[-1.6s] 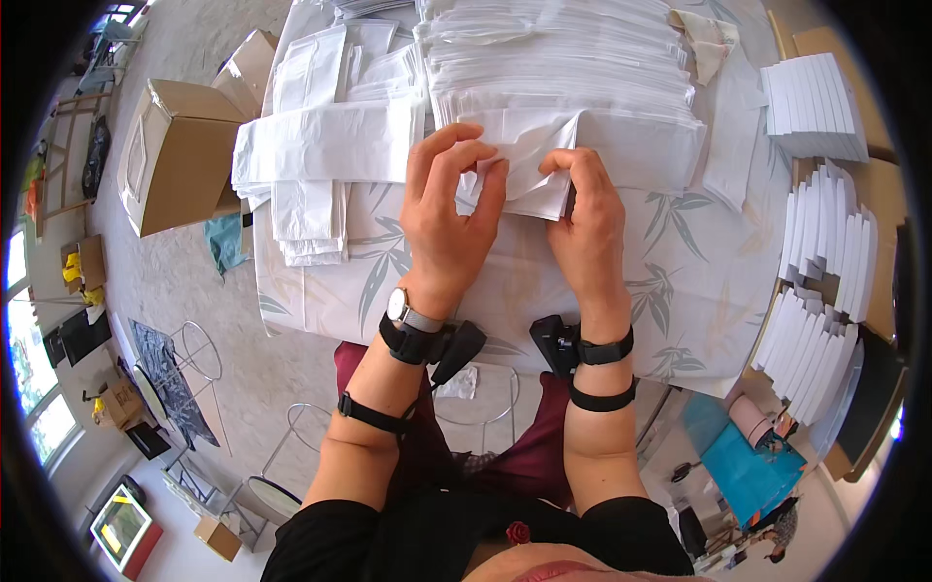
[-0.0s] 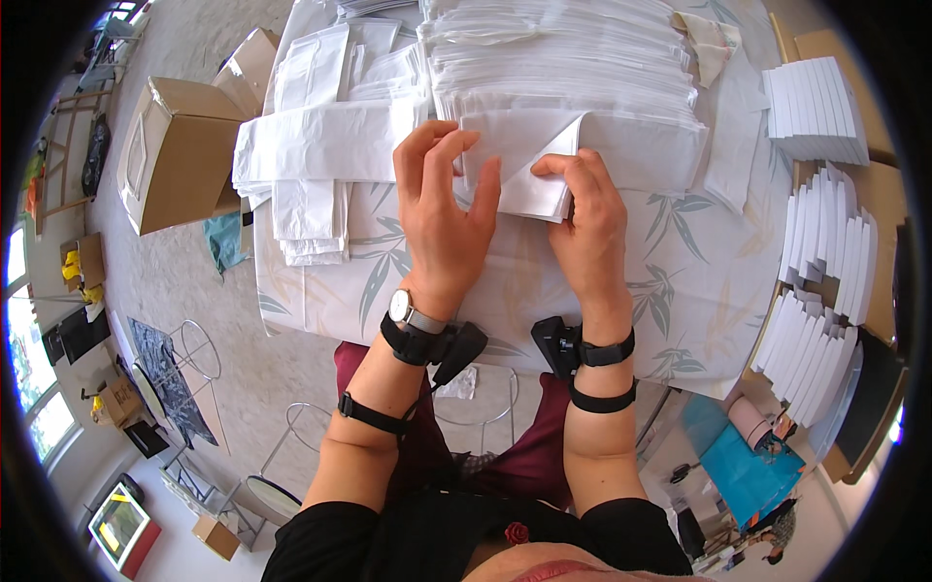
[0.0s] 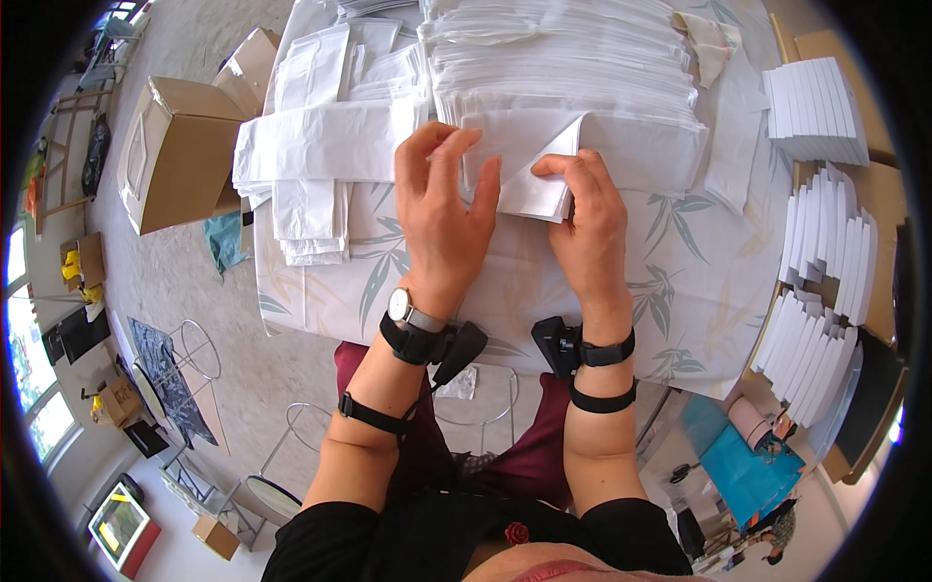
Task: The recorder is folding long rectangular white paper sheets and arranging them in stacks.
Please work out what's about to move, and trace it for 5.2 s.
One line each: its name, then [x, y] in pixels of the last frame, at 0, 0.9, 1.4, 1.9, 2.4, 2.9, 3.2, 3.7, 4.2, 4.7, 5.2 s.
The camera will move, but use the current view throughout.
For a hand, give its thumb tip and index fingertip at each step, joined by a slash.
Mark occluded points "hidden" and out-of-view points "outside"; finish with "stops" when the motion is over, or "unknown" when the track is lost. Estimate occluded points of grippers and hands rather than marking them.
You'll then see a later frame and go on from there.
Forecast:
left hand: [487, 164]/[482, 146] [512, 179]/[505, 155] [490, 159]/[489, 148] [517, 185]/[517, 167] [488, 157]/[486, 148] [498, 172]/[502, 163] [527, 189]/[527, 169] [485, 158]/[486, 149] [515, 186]/[518, 166] [486, 158]/[488, 150] [494, 177]/[500, 165]
right hand: [558, 203]/[545, 170] [559, 195]/[551, 152] [562, 205]/[540, 169] [561, 197]/[550, 137] [561, 205]/[543, 169] [560, 206]/[543, 169] [562, 199]/[550, 144] [563, 208]/[541, 168] [562, 199]/[548, 147] [560, 207]/[541, 168] [560, 207]/[540, 169]

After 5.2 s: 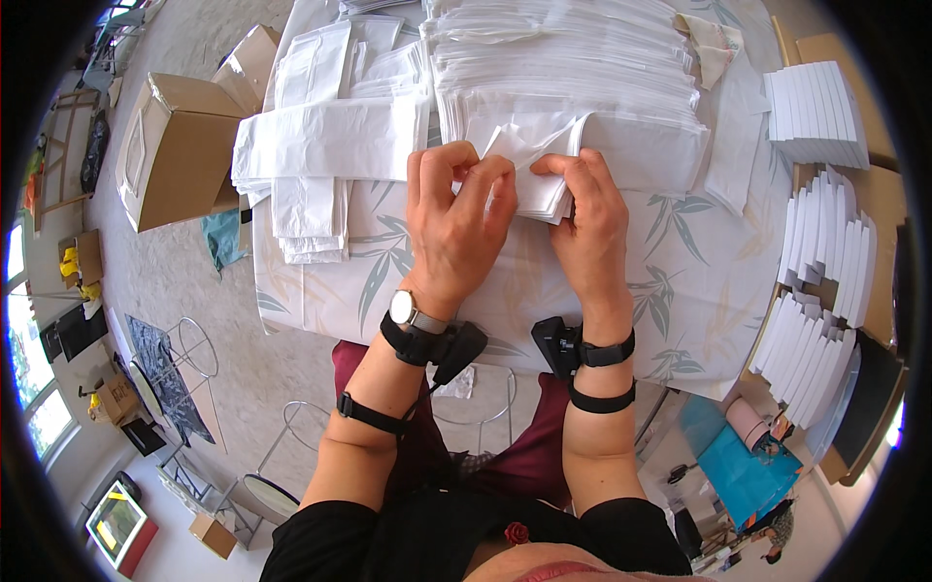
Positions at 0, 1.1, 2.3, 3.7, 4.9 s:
left hand: [496, 177]/[503, 165] [484, 164]/[488, 154] [516, 183]/[522, 172] [550, 215]/[488, 110] [507, 112]/[484, 88]
right hand: [562, 207]/[542, 169] [563, 208]/[543, 168] [563, 199]/[549, 148] [558, 176]/[573, 118] [736, 427]/[755, 405]

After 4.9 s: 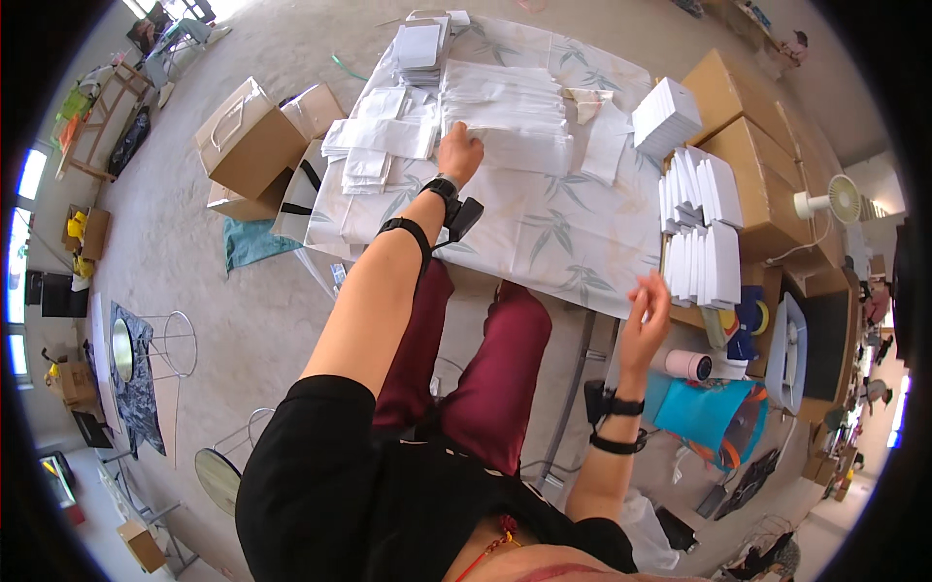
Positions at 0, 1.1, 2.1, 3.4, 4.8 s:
small stack of long white paper sheets: [513, 151] [490, 185] [518, 202] stops
left hand: [477, 140]/[468, 130] [456, 157]/[449, 148] [361, 329]/[363, 323] [394, 293]/[398, 287] [363, 282]/[368, 275]
right hand: [643, 293]/[650, 273] [592, 417]/[599, 402] [531, 424]/[534, 410] [510, 344]/[512, 331] [501, 348]/[508, 333]

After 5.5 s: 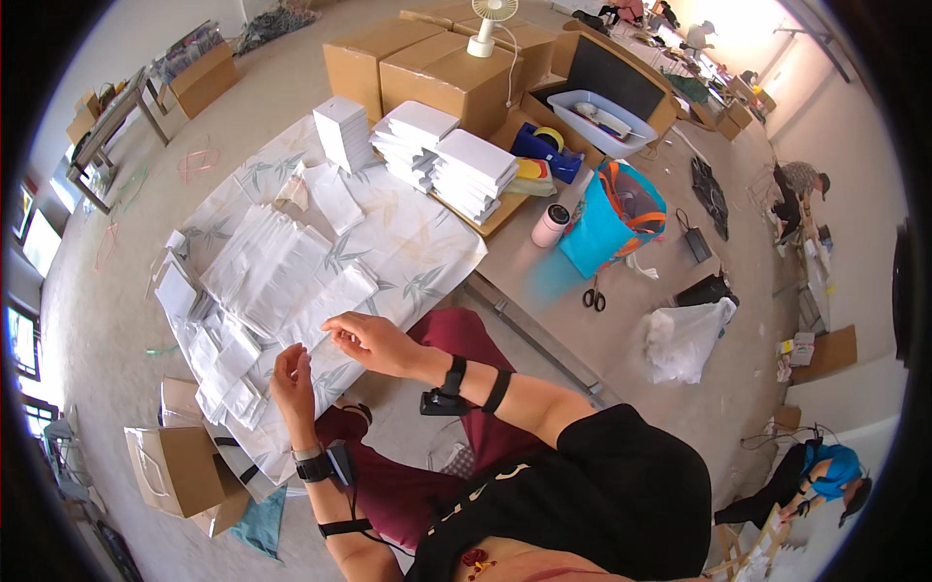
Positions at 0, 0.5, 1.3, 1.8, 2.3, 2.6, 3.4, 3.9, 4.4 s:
left hand: [302, 354]/[299, 348] [291, 328]/[288, 322] [294, 328]/[288, 321] [318, 352]/[287, 320] [315, 345]/[289, 321] [297, 345]/[278, 347] [294, 341]/[284, 334] [298, 341]/[279, 324] [290, 329]/[271, 313]
right hand: [340, 343]/[329, 329] [320, 331]/[309, 324] [342, 254]/[340, 251] [363, 302]/[339, 270] [364, 293]/[345, 263] [358, 285]/[349, 256] [355, 287]/[331, 266] [358, 287]/[352, 274] [349, 268]/[347, 253]

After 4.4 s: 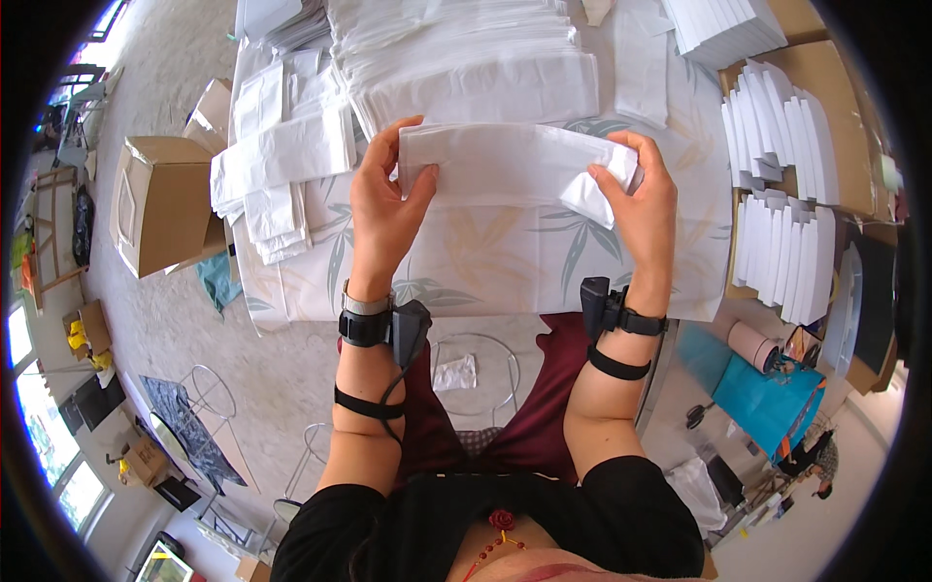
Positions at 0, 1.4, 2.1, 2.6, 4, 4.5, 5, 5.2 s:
long white paper sheet: hidden hidden hidden [530, 166] [533, 177] [521, 219] [499, 225] [497, 224]
left hand: [431, 169]/[417, 120] [483, 181]/[478, 166] [481, 180]/[481, 173] [480, 185]/[483, 178] [468, 194]/[467, 185] [501, 236]/[497, 206] [572, 275]/[578, 251] [564, 263]/[569, 246]
right hand: [595, 170]/[610, 146] [591, 168]/[597, 161] [591, 164]/[609, 136] [592, 162]/[614, 136] [608, 163]/[620, 160] [602, 214]/[608, 212] [594, 231]/[601, 225] [585, 228]/[589, 219]

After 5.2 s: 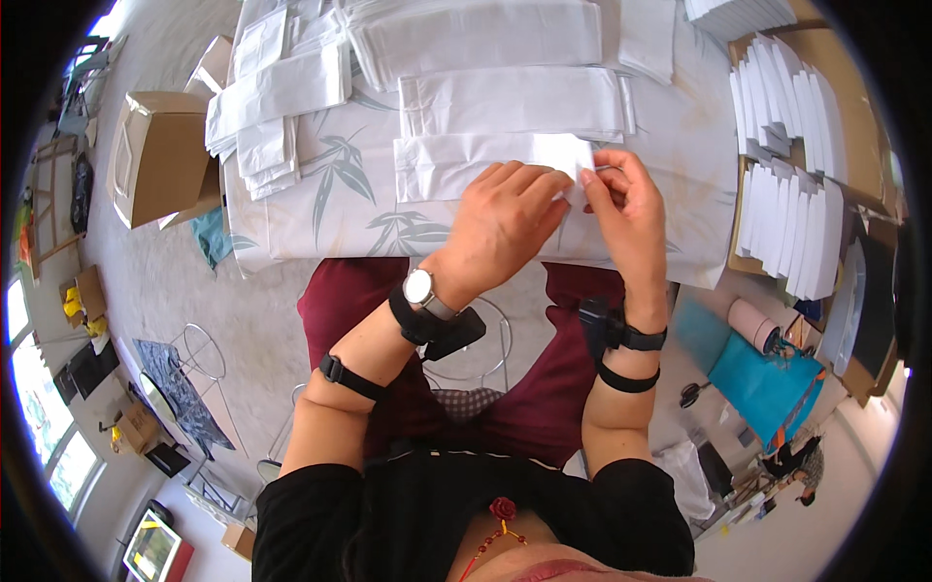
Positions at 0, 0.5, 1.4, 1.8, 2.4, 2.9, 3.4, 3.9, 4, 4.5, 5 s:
long white paper sheet: [492, 160] [493, 157] [493, 167] [496, 167] [498, 171] [512, 172] [515, 176] [494, 168] [480, 168] [411, 178] [402, 177]
left hand: [560, 204]/[566, 185] [541, 182]/[542, 171] [546, 183]/[544, 175] [549, 187]/[545, 180] [545, 182]/[538, 173] [521, 172]/[509, 159] [533, 183]/[523, 167] [398, 127]/[380, 109] [361, 123]/[338, 100] [249, 148]/[231, 125] [216, 185]/[189, 157]
right hand: [584, 170]/[588, 164] [570, 175]/[578, 174] [569, 189]/[572, 174] [568, 189]/[571, 179] [578, 189]/[584, 178] [597, 186]/[604, 171] [584, 184]/[604, 152] [602, 190]/[618, 149] [606, 194]/[624, 149] [450, 236]/[453, 180] [409, 253]/[437, 182]

